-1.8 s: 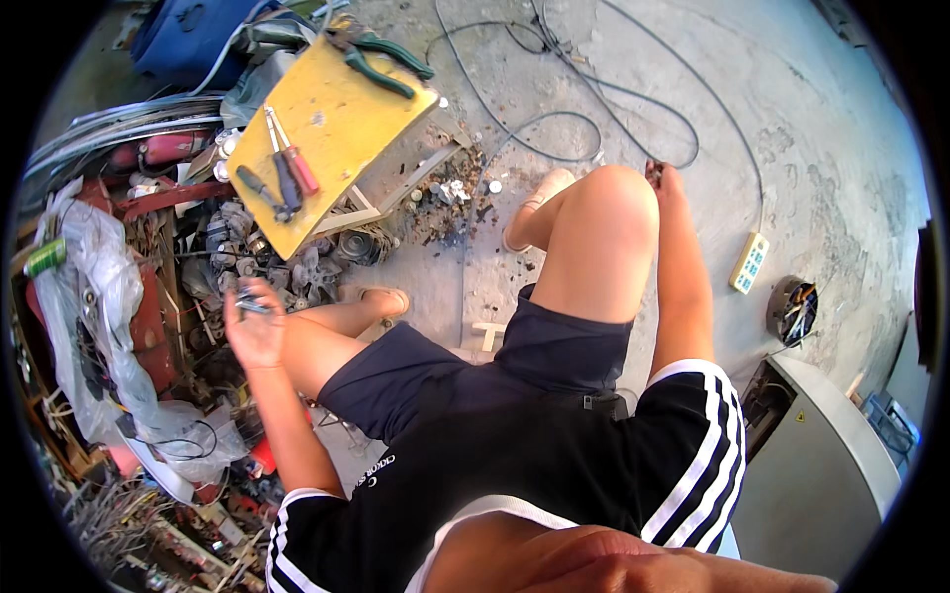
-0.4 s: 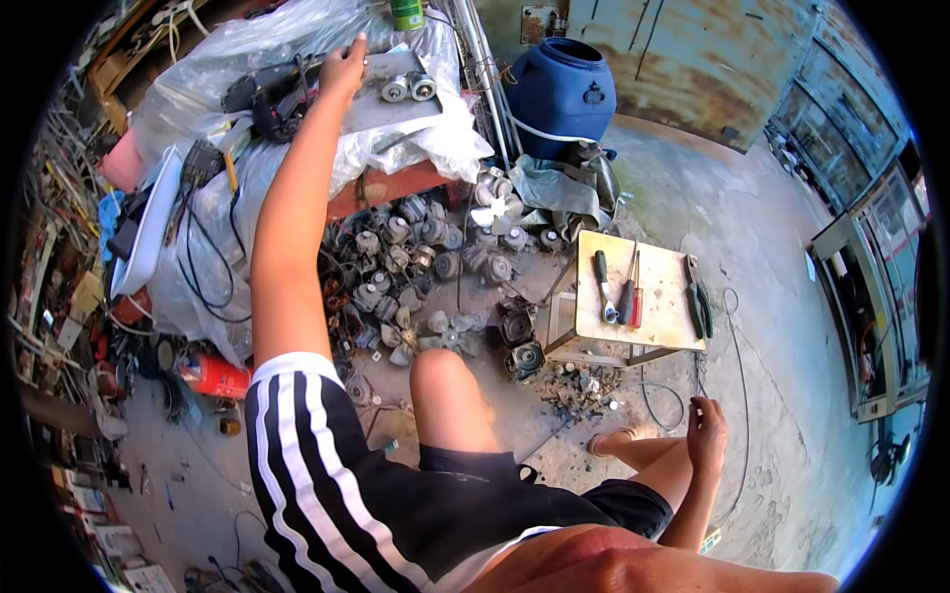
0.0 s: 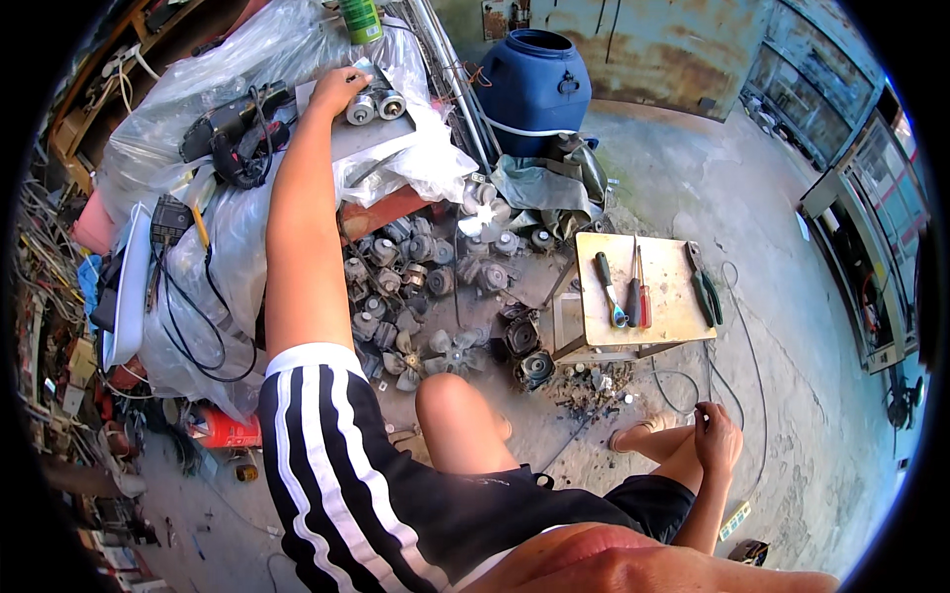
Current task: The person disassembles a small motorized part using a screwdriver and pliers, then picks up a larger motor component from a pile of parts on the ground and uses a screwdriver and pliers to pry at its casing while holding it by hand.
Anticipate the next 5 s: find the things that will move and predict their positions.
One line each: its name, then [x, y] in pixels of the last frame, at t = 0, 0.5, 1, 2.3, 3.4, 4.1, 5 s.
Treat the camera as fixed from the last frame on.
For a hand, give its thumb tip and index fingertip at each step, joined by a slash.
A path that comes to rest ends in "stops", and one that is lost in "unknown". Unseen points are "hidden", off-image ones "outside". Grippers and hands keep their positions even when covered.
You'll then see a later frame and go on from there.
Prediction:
gray metal fan motor: hidden hidden hidden hidden hidden [421, 270] [369, 421]
small metal rotor with shaft: [362, 71] [330, 58] hidden hidden hidden hidden hidden
left hand: [369, 74]/[357, 75] [323, 49]/[331, 61] [416, 156]/[413, 126] [424, 380]/[417, 375] [407, 261]/[398, 252] [421, 271]/[411, 261] [366, 416]/[356, 410]
right hand: [701, 411]/[702, 408] [697, 409]/[698, 404] [679, 415]/[682, 402] [727, 349]/[736, 338] [754, 350]/[758, 347] [729, 344]/[731, 338] [721, 340]/[722, 334]

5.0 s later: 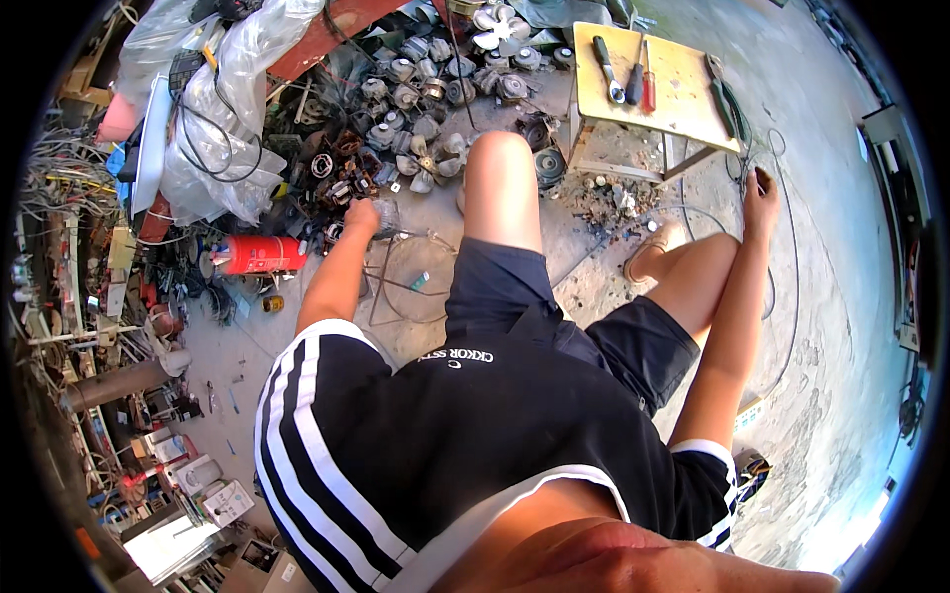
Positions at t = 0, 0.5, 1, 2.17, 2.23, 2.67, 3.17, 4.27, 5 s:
gray metal fan motor: [383, 216] [346, 193] [335, 148] [300, 170] [288, 183] [248, 237] [246, 251] [624, 52] [600, 28]
left hand: [379, 210]/[371, 206] [324, 211]/[323, 209] [322, 165]/[323, 155] [294, 198]/[299, 175] [288, 209]/[294, 187] [259, 262]/[257, 243] [266, 256]/[264, 238] [611, 68]/[619, 53] [587, 47]/[591, 40]
right hand: [756, 174]/[759, 172] [660, 276]/[669, 270] [724, 254]/[728, 248] [724, 277]/[730, 273] [699, 284]/[705, 279] [732, 281]/[737, 271] [722, 184]/[728, 172] [512, 215]/[510, 207] [484, 200]/[494, 196]

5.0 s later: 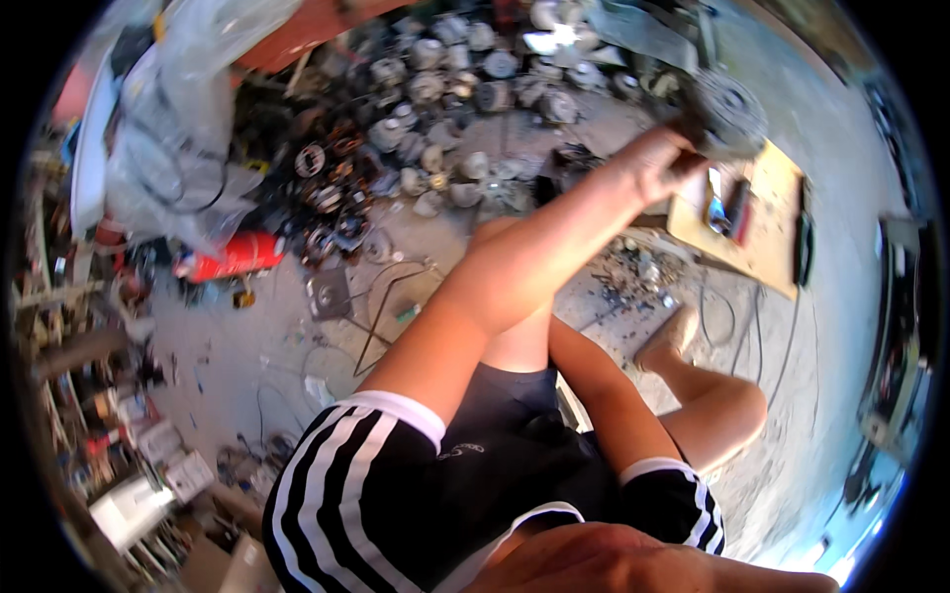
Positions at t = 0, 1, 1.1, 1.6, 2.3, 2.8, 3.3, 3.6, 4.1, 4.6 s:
gray metal fan motor: [723, 116] [682, 92] [685, 94] [728, 123] [707, 87] [706, 88] [699, 81] [702, 87] [718, 103] [747, 178]
ratchet wrench with dark handle: [715, 200] [715, 200] [715, 200] [715, 200] [715, 200] [715, 200] [715, 200] [715, 200] [715, 166] [811, 228]
black-handled screwdriver: [738, 203] [738, 203] [738, 203] [738, 203] [748, 199] [762, 206] [791, 223] [791, 237] stops
red-handled screwdriver: [747, 215] [747, 215] [747, 215] [747, 215] [758, 211] [778, 199] [805, 224] [802, 257] stops
left hand: [699, 133]/[705, 123] [663, 110]/[679, 106] [663, 110]/[681, 108] [697, 129]/[712, 121] [681, 102]/[694, 94] [679, 100]/[695, 97] [670, 95]/[691, 94] [675, 99]/[688, 93] [688, 103]/[689, 82] [725, 145]/[740, 136]
right hand: [503, 257]/[514, 251] [813, 230]/[837, 222] [784, 215]/[791, 214] [775, 215]/[791, 202] [724, 231]/[720, 196] [745, 224]/[762, 205] [772, 231]/[793, 217] [736, 196]/[741, 194] [700, 186]/[710, 182] [791, 201]/[788, 200]

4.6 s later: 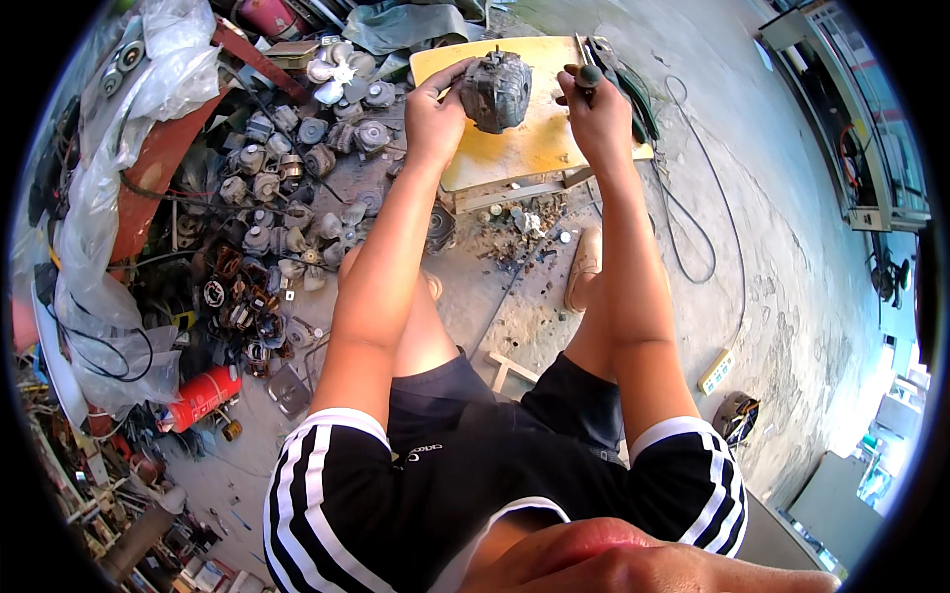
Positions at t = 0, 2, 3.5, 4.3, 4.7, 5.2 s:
ratchet wrench with dark handle: [586, 83] [651, 103] [683, 163] stops
smartphone in pink case: hidden hidden hidden hidden [92, 374] [163, 320]
left hand: [463, 81]/[472, 61] [242, 355]/[230, 336] [60, 318]/[63, 360] [77, 319]/[85, 334] [95, 368]/[107, 351] [141, 350]/[164, 281]
right hand: [562, 75]/[568, 77] [630, 82]/[632, 67] [671, 145]/[681, 137] stops

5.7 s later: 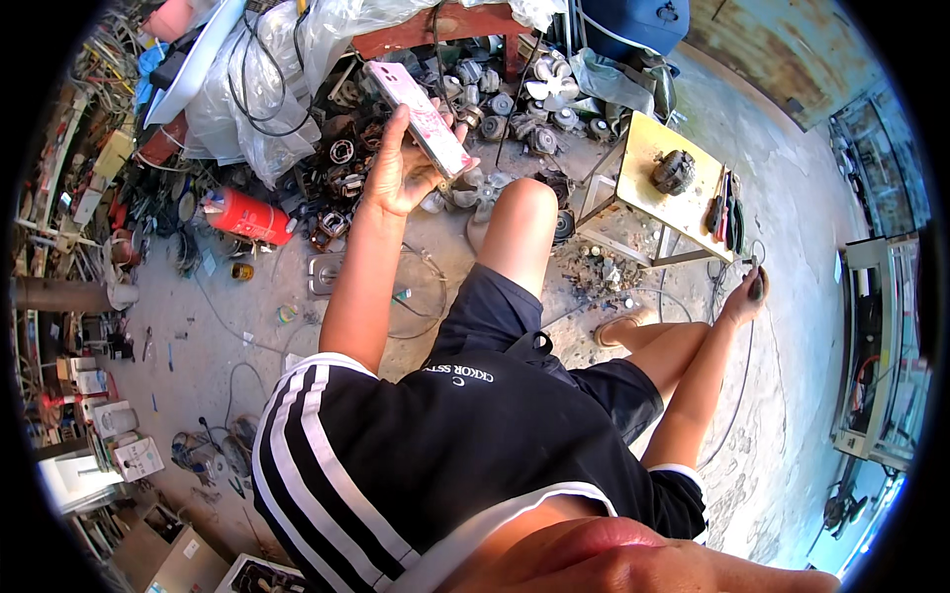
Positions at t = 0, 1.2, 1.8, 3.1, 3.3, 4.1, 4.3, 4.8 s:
ratchet wrench with dark handle: [756, 283] [756, 283] [748, 279] [755, 294] [757, 296] [747, 211] [739, 204] [734, 193]
smartphone in pink case: [422, 120] [309, 63] [236, 29] hidden hidden hidden hidden hidden
left hand: [397, 109]/[436, 102] [348, 75]/[319, 78] [245, 26]/[231, 49] [269, 75]/[245, 72] [318, 59]/[297, 46] [585, 123]/[585, 90] [629, 166]/[633, 137] [672, 141]/[661, 124]
right hand: [754, 267]/[758, 267] [754, 270]/[758, 269] [747, 264]/[751, 262] [755, 277]/[759, 278] [759, 282]/[762, 282] [750, 200]/[744, 209] [740, 195]/[733, 202] [736, 188]/[731, 196]

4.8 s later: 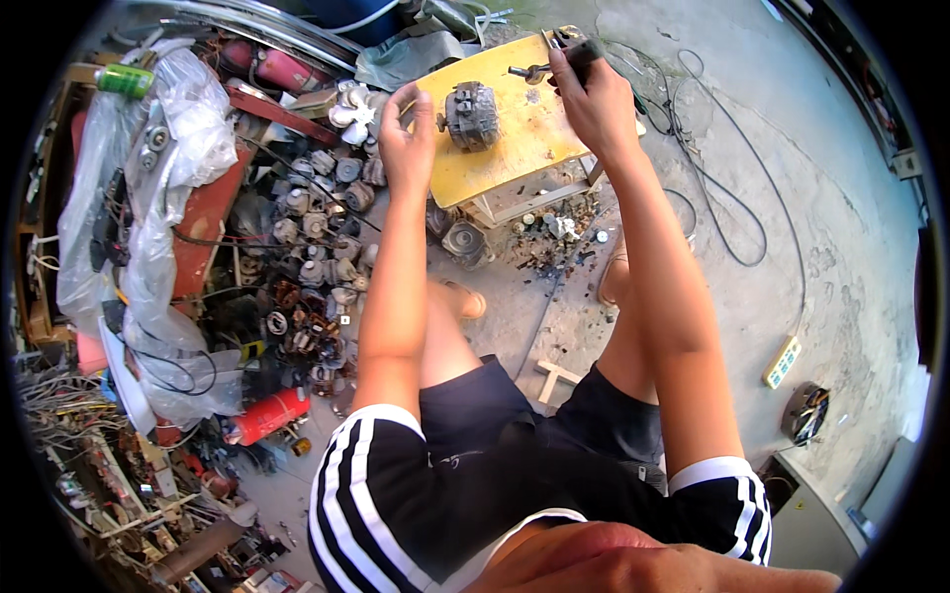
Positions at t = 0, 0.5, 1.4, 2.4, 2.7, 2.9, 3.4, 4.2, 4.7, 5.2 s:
gray metal fan motor: [471, 117] [477, 113] [481, 111] [490, 125] [487, 127] [490, 126] [493, 118] [490, 122] [490, 126] [490, 115]
ratchet wrench with dark handle: [564, 61] [541, 70] [530, 62] [542, 55] [535, 58] [541, 58] [524, 47] [564, 71] [559, 59] [561, 60]
left hand: [435, 94]/[419, 84] [490, 146]/[442, 85] [515, 137]/[463, 86] [515, 153]/[477, 98] [514, 154]/[472, 99] [516, 154]/[474, 99] [520, 144]/[470, 94] [526, 154]/[450, 84] [466, 146]/[437, 84] [470, 138]/[442, 93]
right hand: [555, 56]/[569, 67] [524, 70]/[538, 71] [512, 63]/[533, 65] [525, 47]/[543, 55] [520, 54]/[535, 51] [522, 61]/[538, 58] [508, 53]/[531, 59] [548, 63]/[551, 61] [575, 67]/[568, 52] [581, 64]/[574, 57]

